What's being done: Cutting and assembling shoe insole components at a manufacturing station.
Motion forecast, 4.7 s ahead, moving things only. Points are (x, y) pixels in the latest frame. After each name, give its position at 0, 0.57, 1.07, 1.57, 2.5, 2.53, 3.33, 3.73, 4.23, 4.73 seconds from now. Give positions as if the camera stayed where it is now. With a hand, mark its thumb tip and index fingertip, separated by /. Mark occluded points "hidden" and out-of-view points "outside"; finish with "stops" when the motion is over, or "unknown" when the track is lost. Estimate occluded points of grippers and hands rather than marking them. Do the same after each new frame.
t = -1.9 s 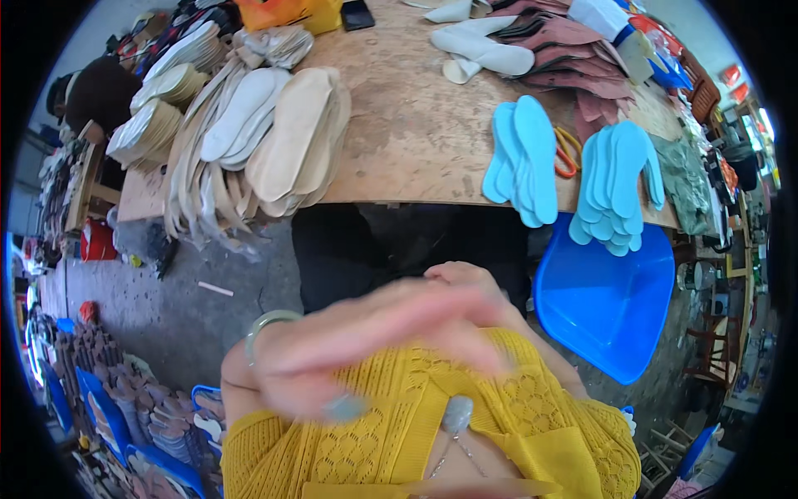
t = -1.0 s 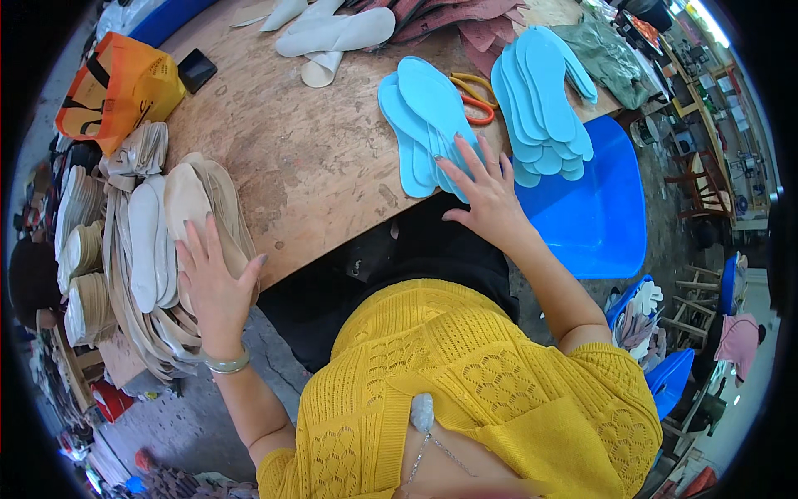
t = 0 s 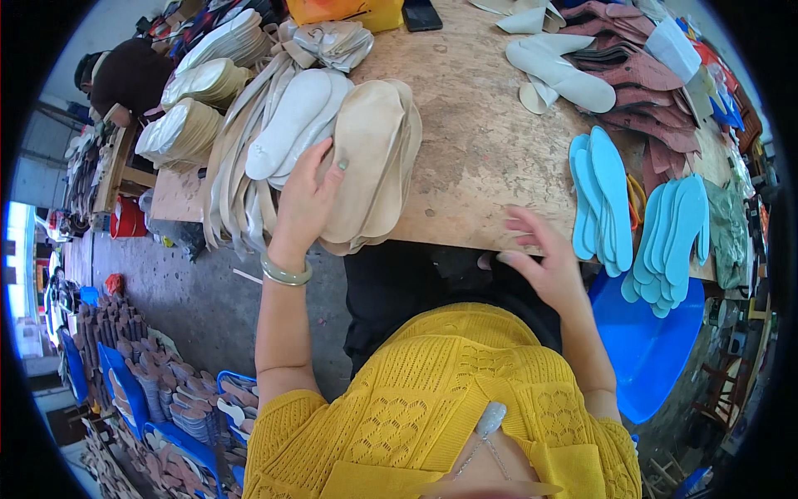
white and beige insole cover: (564, 76) (564, 76) (560, 72) (519, 234) (502, 237) (501, 236) (494, 225) (520, 236) (508, 223) (490, 221)
left hand: (343, 170)/(328, 139) (404, 233)/(392, 187) (489, 249)/(492, 219) (517, 253)/(528, 218) (483, 220)/(486, 220) (484, 220)/(489, 220) (480, 240)/(497, 210) (492, 224)/(504, 212) (510, 210)/(516, 216) (482, 169)/(491, 169)
right hand: (505, 256)/(512, 210) (522, 131)/(530, 98) (596, 85)/(601, 68) (583, 227)/(566, 189) (566, 217)/(582, 184) (556, 230)/(571, 192) (590, 183)/(605, 167) (586, 236)/(581, 209) (528, 238)/(519, 215) (525, 235)/(508, 224)

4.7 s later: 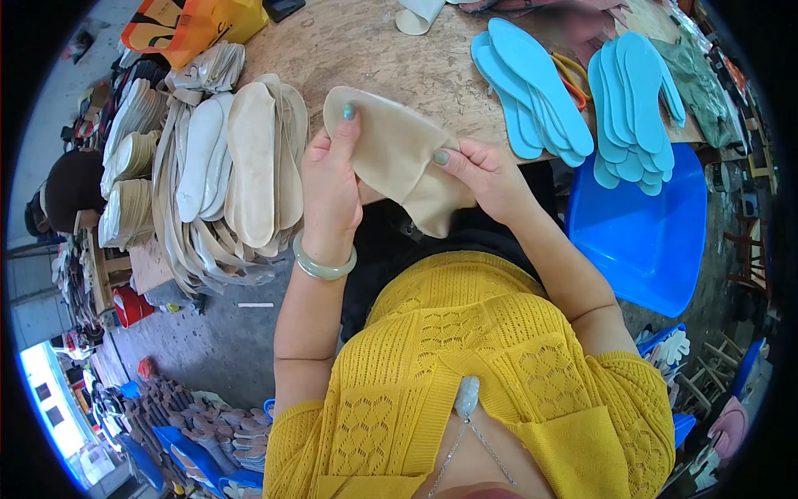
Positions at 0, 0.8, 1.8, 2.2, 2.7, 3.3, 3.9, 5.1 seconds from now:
white and beige insole cover: (399, 160) (454, 228) (435, 246) (436, 274) (456, 249) (453, 188) (437, 155) (447, 193)
left hand: (351, 114)/(368, 109) (436, 195)/(434, 175) (435, 250)/(438, 231) (435, 268)/(433, 259) (401, 257)/(413, 241) (409, 164)/(436, 166) (411, 95)/(418, 102) (414, 171)/(422, 180)
right hand: (438, 157)/(419, 155) (443, 184)/(460, 180) (458, 253)/(457, 235) (461, 283)/(466, 268) (474, 267)/(479, 248) (450, 220)/(439, 203) (434, 192)/(432, 187) (447, 139)/(444, 135)

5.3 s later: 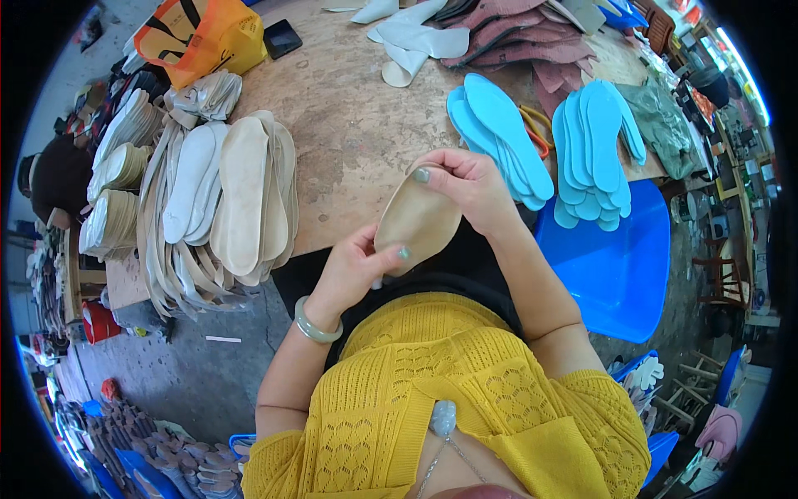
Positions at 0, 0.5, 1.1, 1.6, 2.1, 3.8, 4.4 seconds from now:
white and beige insole cover: (418, 220) (413, 174) (434, 163) (423, 193) (402, 184) (413, 179) (413, 179)
left hand: (397, 240)/(401, 235) (345, 200)/(358, 183) (352, 192)/(365, 171) (358, 250)/(379, 229) (344, 255)/(352, 226) (348, 252)/(339, 232) (345, 254)/(336, 234)
right hand: (421, 176)/(413, 172) (471, 151)/(455, 145) (459, 147)/(448, 139) (447, 177)/(439, 163) (462, 163)/(456, 147) (498, 103)/(497, 98) (488, 104)/(487, 69)

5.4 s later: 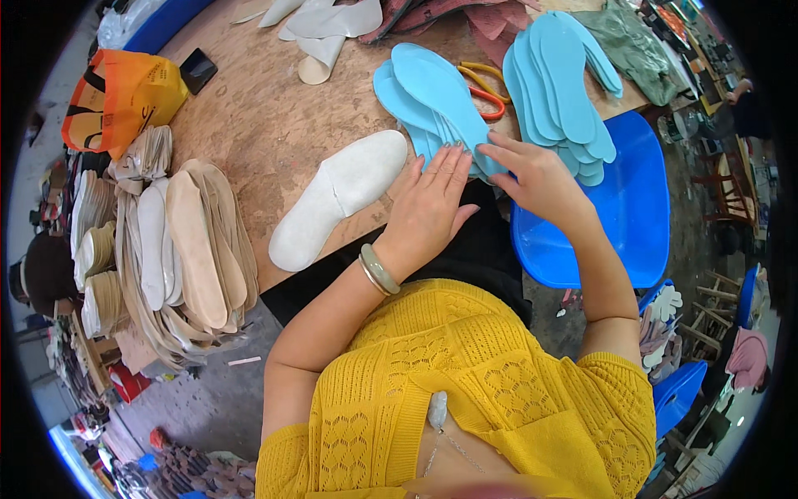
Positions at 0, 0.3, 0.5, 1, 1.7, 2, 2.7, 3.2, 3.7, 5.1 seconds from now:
blue foam insole with printed backing: (446, 102) (477, 67) (506, 57) (370, 117) (430, 72) (544, 58) (416, 96) stops
blue foam insole with printed backing: hidden (476, 70) (505, 60) (364, 119) (309, 137) (213, 180) (319, 164) (339, 195) (337, 198) (339, 189)
left hand: (470, 209)/(468, 156) (466, 205)/(462, 156) (476, 197)/(458, 141) (414, 156)/(418, 135) (308, 226)/(329, 202) (249, 275)/(246, 235) (342, 278)/(311, 242) (316, 297)/(298, 271) unknown
right hand: (499, 177)/(486, 147) (549, 123)/(543, 95) (568, 107)/(562, 80) (453, 202)/(439, 183) (560, 116)/(553, 91) (602, 112)/(601, 87) (389, 131)/(393, 105) (386, 149)/(385, 122) (376, 158)/(376, 130) (369, 174)/(366, 147)

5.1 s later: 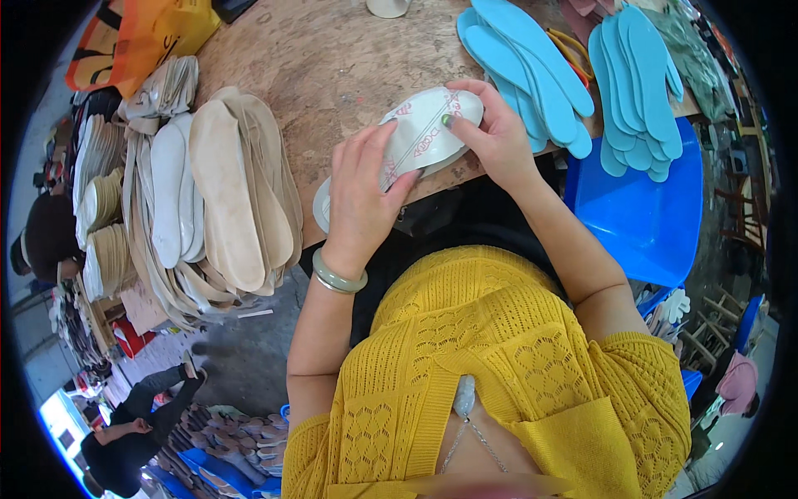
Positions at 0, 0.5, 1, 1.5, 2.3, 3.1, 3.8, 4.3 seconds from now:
blue foam insole with printed backing: (414, 135) (416, 136) (414, 136) (393, 144) hidden (394, 152) stops
left hand: (410, 176)/(393, 124) (406, 177)/(392, 130) (406, 176)/(399, 139) (436, 200)/(431, 171) (448, 227)/(441, 184) (369, 257)/(347, 229) unknown
right hand: (450, 123)/(448, 94) (447, 125)/(462, 76) (447, 126)/(456, 83) (445, 120)/(453, 76) outside (452, 107)/(448, 77) (452, 110)/(450, 81) (449, 112)/(448, 85)

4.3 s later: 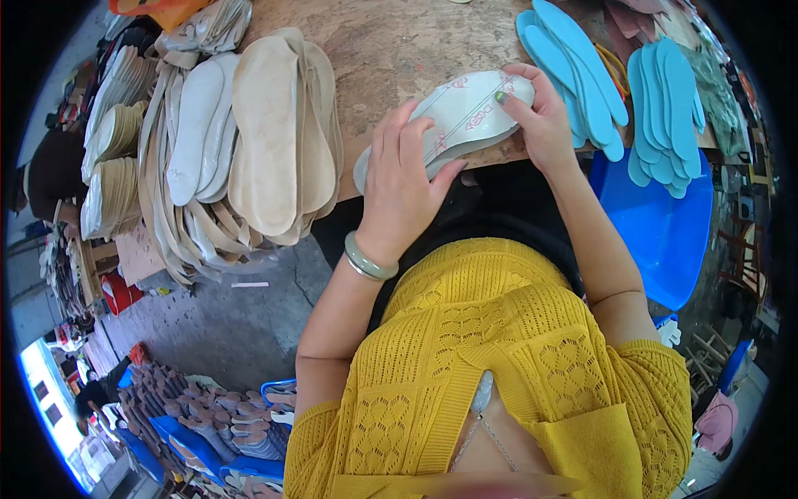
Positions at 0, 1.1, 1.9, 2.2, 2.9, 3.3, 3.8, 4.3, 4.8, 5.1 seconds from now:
white and beige insole cover: (443, 156) (443, 156) (443, 156) (443, 156) (438, 131) (431, 135) (413, 99) (415, 103) (439, 94) (429, 80)
left hand: (449, 164)/(429, 126) (436, 158)/(429, 132) (437, 155)/(442, 128) (436, 154)/(442, 128) (438, 158)/(438, 129) (435, 177)/(439, 136) (415, 126)/(430, 111) (413, 98)/(419, 105) (426, 110)/(433, 126) (428, 124)/(423, 134)
right hand: (502, 95)/(504, 72) (494, 106)/(500, 82) (491, 109)/(495, 86) (491, 107)/(497, 86) (504, 142)/(503, 104) (499, 165)/(483, 125) (451, 127)/(446, 68) (439, 99)/(426, 70) (470, 45)/(451, 43) (461, 85)/(445, 90)

